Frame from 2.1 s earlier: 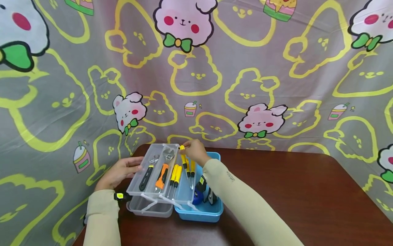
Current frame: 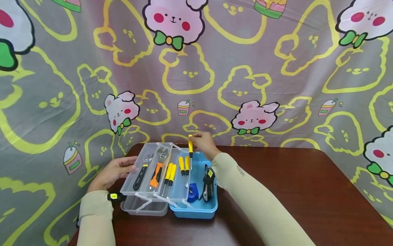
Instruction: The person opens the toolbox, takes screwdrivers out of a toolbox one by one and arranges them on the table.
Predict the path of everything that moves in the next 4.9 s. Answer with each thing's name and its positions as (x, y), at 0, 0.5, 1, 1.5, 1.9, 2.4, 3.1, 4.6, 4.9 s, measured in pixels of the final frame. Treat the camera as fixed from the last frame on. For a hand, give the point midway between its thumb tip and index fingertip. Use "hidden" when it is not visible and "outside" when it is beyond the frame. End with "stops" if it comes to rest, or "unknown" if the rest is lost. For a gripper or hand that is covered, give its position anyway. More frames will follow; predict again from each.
yellow-handled screwdriver: (191, 152) (197, 152) (204, 152) (211, 154) (217, 154) (224, 156) (233, 157) (241, 166) (242, 168)
right hand: (188, 138) (194, 138) (201, 138) (209, 140) (215, 141) (223, 143) (232, 145) (239, 156) (239, 157)

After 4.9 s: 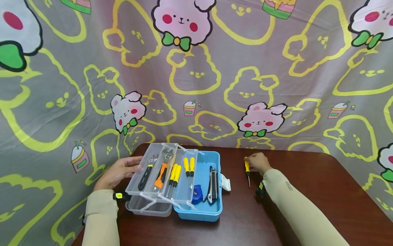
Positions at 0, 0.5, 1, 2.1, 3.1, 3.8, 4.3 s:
right hand: (245, 160) (246, 161) (245, 163) (245, 165) (246, 160) (236, 153) (220, 156)

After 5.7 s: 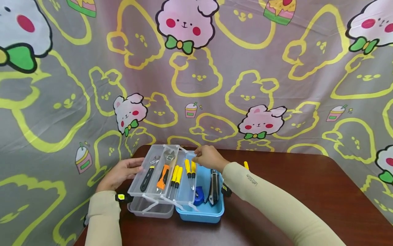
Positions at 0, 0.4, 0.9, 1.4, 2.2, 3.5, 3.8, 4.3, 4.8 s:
yellow-handled screwdriver: (189, 172) (189, 172) (189, 172) (189, 173) (188, 171) (188, 164) (188, 164) (189, 162) (197, 162)
right hand: (192, 157) (188, 159) (185, 161) (185, 165) (185, 163) (185, 156) (186, 154) (187, 150) (195, 150)

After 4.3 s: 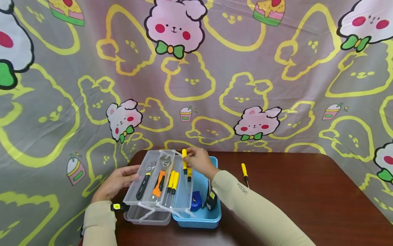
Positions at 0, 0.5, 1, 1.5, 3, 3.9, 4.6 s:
yellow-handled screwdriver: (185, 167) (192, 166) (201, 166) (207, 165) (233, 166) (244, 168) (248, 169)
right hand: (183, 155) (190, 154) (198, 153) (205, 152) (231, 153) (242, 156) (247, 157)

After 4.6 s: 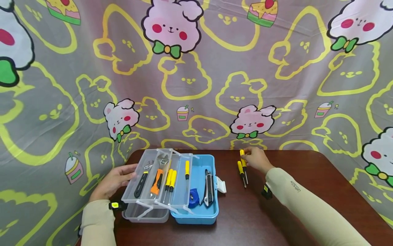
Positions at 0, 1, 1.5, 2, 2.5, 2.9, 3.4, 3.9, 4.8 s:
yellow-handled screwdriver: (244, 166) (245, 170) (246, 172) stops
right hand: (242, 155) (243, 159) (244, 161) (245, 164) stops

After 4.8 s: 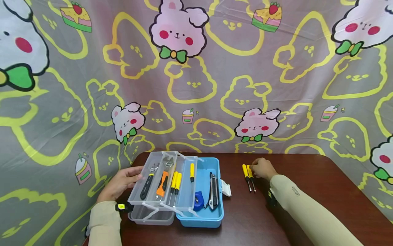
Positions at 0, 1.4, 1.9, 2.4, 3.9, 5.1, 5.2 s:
right hand: (251, 168) (234, 154) (225, 150) (219, 148) (193, 161) (182, 170) (182, 171)

